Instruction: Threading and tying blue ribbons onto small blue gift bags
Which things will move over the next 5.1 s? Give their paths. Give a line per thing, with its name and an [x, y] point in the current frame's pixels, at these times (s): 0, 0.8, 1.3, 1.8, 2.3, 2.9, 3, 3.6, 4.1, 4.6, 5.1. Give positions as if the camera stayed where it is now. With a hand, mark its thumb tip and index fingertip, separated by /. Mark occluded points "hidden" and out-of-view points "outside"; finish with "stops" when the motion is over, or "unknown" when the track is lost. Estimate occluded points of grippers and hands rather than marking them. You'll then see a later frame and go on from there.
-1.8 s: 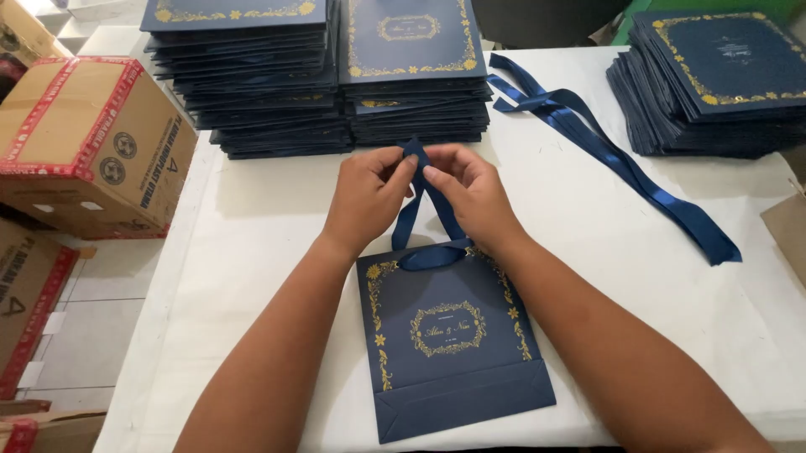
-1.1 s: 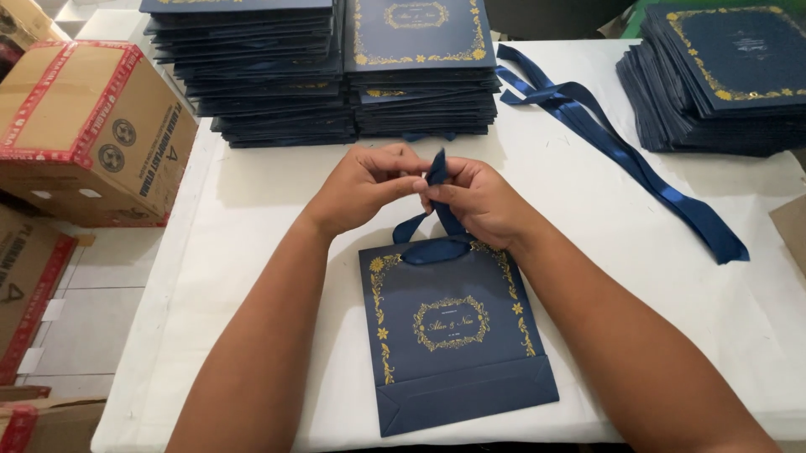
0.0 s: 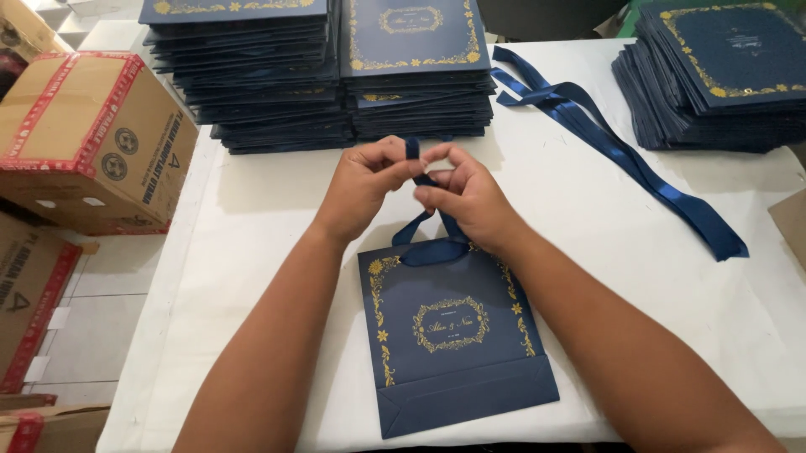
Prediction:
navy gift bag with gold floral border: [455, 336] [445, 322] [436, 270] [425, 300] [415, 307] [415, 295] [414, 295] [418, 296] [428, 291] stops
blue satin ribbon: [431, 208] [414, 199] [415, 175] [401, 204] [392, 209] [400, 201] [398, 201] [401, 203] [409, 195] [419, 188] [419, 188]
left hand: [422, 166]/[419, 166] [392, 126]/[399, 138] [406, 154]/[406, 162] [394, 198]/[399, 206] [388, 208]/[385, 218] [394, 193]/[396, 202] [395, 191]/[396, 201] [400, 199]/[391, 161] [407, 200]/[393, 112] [418, 195]/[403, 104] [412, 187]/[421, 116]
right hand: [417, 198]/[423, 167] [420, 176]/[412, 186] [417, 175]/[407, 147] [393, 197]/[382, 186] [394, 203]/[383, 191] [405, 192]/[393, 166] [403, 193]/[391, 163] [405, 201]/[401, 203] [408, 188]/[415, 198] [429, 190]/[431, 192] [428, 193]/[426, 199]

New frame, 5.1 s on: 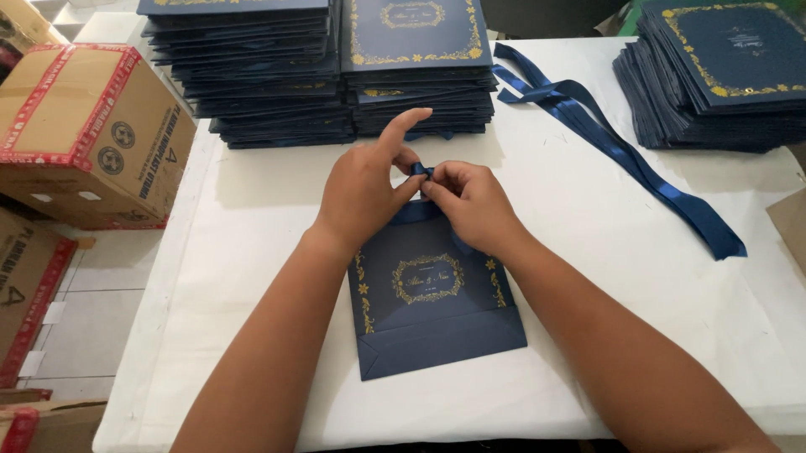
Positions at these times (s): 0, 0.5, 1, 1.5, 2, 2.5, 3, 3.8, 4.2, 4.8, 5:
blue satin ribbon: [421, 184] [420, 180] [425, 183] [426, 191] [433, 180] [430, 180] [425, 188] [445, 194] [437, 193] [432, 178] [436, 180]
left hand: [415, 183]/[424, 111] [416, 180]/[414, 113] [418, 187]/[432, 126] [431, 175]/[433, 159] [411, 161]/[418, 159] [411, 150]/[417, 153] [425, 151]/[427, 144] [442, 181]/[449, 184] [430, 182]/[439, 185] [429, 191]/[431, 199] [430, 196]/[431, 200]
right hand: [429, 189]/[428, 195] [430, 183]/[426, 190] [421, 183]/[428, 160] [430, 174]/[434, 170] [426, 170]/[435, 163] [428, 171]/[427, 181] [432, 165]/[426, 174] [432, 169]/[439, 165] [440, 170]/[445, 166] [470, 162]/[459, 137] [443, 184]/[440, 147]

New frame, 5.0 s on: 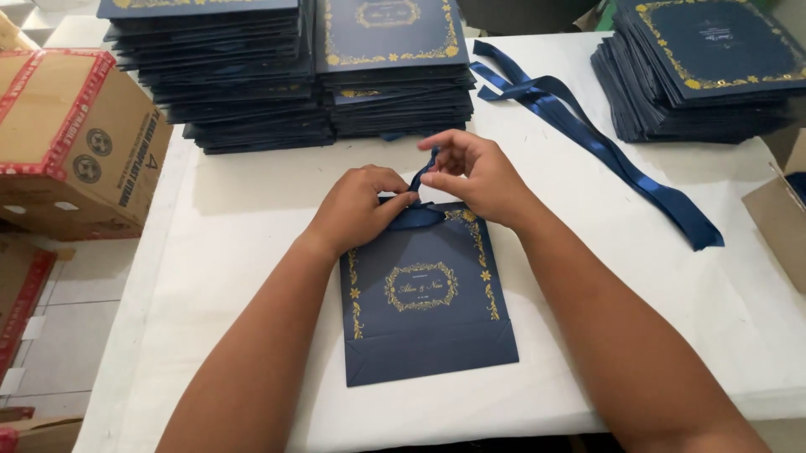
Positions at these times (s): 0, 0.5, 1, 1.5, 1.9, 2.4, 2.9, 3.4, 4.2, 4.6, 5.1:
navy gift bag with gold floral border: [424, 293] [424, 292] [472, 283] [490, 384] [510, 351] [492, 344] [556, 224] outside [369, 43] [379, 20] [394, 17]
blue satin ribbon: [418, 180] [420, 181] [563, 151] [479, 394] [482, 363] [473, 342] [485, 172] outside outside outside outside
navy gift bag with gold floral border: [714, 40] [714, 40] [714, 40] [714, 40] [714, 40] [714, 40] [714, 40] [714, 40] [714, 40] [714, 40] [737, 51]
left hand: [413, 195]/[414, 199] [415, 197]/[421, 202] [406, 254]/[413, 244] [435, 437]/[433, 436] [440, 444]/outside [457, 371]/[417, 343] [449, 211]/[431, 192] [435, 205]/[431, 196] [436, 223]/[436, 216] stops
right hand: [425, 183]/[421, 146] [428, 170]/[428, 165] [600, 60]/[673, 10] [562, 378]/[506, 334] [485, 449]/[562, 378] [549, 387]/[560, 308] [662, 342]/[588, 233] outside [344, 46]/[366, 18] [362, 0]/outside [665, 113]/[721, 66]

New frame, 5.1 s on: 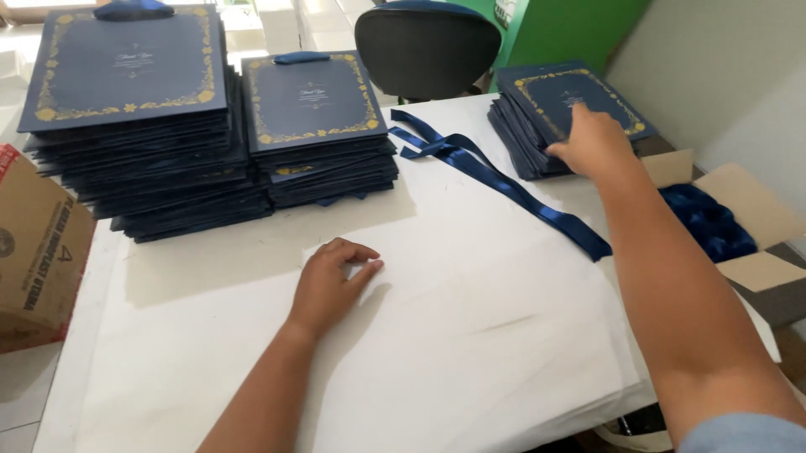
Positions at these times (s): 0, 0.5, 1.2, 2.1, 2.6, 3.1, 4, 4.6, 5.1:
navy gift bag with gold floral border: [579, 103] [398, 303] [403, 330] [407, 336] stops
blue satin ribbon: hidden hidden hidden [509, 185] [511, 186] [387, 278] [485, 234] [482, 216] [480, 224]
left hand: [379, 264]/[377, 258] [324, 255]/[315, 232] [407, 339]/[394, 270] [382, 323]/[354, 253] [386, 314]/[364, 244] [402, 299]/[378, 230] [402, 303]/[385, 271] [384, 263]/[384, 257] [372, 258]/[371, 234]
right hand: [550, 149]/[580, 110] [487, 296]/[474, 281] [396, 291]/[414, 252] [512, 190]/[518, 184] [516, 186]/[521, 188] [386, 298]/[383, 280] [374, 275]/[369, 244] [388, 263]/[381, 247] [384, 267]/[383, 260]

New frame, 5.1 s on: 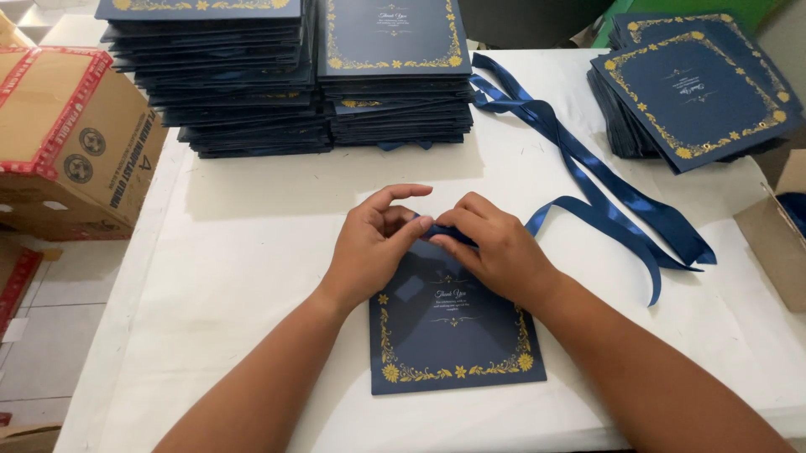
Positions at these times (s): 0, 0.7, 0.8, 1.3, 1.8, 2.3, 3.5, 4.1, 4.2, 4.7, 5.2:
blue satin ribbon: [560, 203] [560, 201] [561, 199] [564, 223] [577, 242] [579, 242] [579, 246] [580, 252] [580, 248] stops
left hand: [428, 220]/[430, 194] [435, 229]/[437, 221] [433, 228]/[435, 221] [430, 226]/[433, 216] [437, 226]/[437, 217] [434, 225]/[436, 217] [434, 225]/[433, 221] [429, 221]/[431, 216] [428, 220]/[431, 213] [432, 228]/[434, 227] [446, 247]/[442, 199]
right hand: [439, 232]/[439, 224] [441, 227]/[440, 222] [444, 229]/[443, 222] [445, 224]/[443, 224] [445, 225]/[443, 227] [442, 226]/[439, 225] [445, 226]/[437, 226] [440, 230]/[436, 235] [443, 227]/[440, 231] [442, 226]/[440, 231] [449, 218]/[451, 220]

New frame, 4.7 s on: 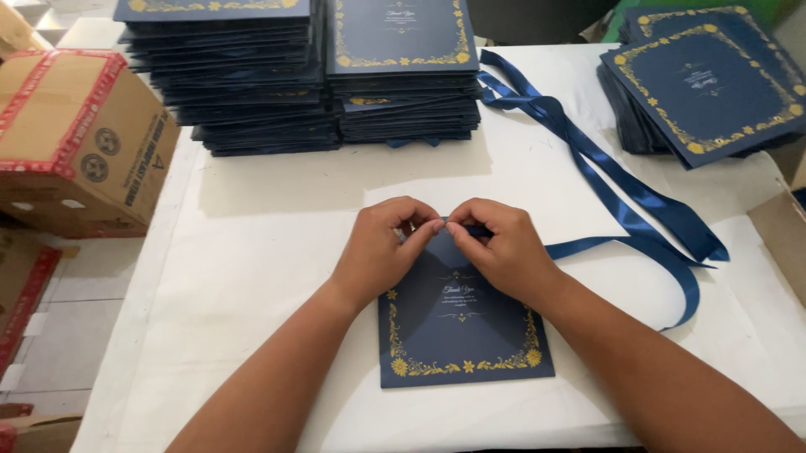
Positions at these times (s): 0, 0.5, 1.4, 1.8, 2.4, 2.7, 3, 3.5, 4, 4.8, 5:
navy gift bag with gold floral border: [462, 302] [461, 299] [424, 344] [428, 349] [429, 350] [428, 350] [429, 354] [435, 357] [430, 358] [423, 351] [423, 355]
blue satin ribbon: [586, 243] [592, 241] [588, 244] [588, 248] [588, 248] [586, 248] [589, 250] [587, 249] [587, 251] [547, 266] [537, 271]
left hand: [438, 224]/[440, 223] [452, 243]/[449, 196] [400, 263]/[408, 262] [407, 268]/[416, 263] [408, 271]/[418, 265] [412, 265]/[418, 262] [410, 263]/[417, 264] [410, 262]/[418, 263] [412, 266]/[425, 259] [383, 224]/[385, 203] [354, 206]/[359, 167]
right hand: [448, 222]/[446, 227] [455, 214]/[457, 216] [439, 245]/[447, 251] [434, 255]/[447, 260] [437, 253]/[448, 263] [437, 257]/[445, 259] [436, 259]/[441, 262] [438, 259]/[443, 266] [440, 257]/[445, 261] [436, 281]/[438, 251] [437, 281]/[430, 253]

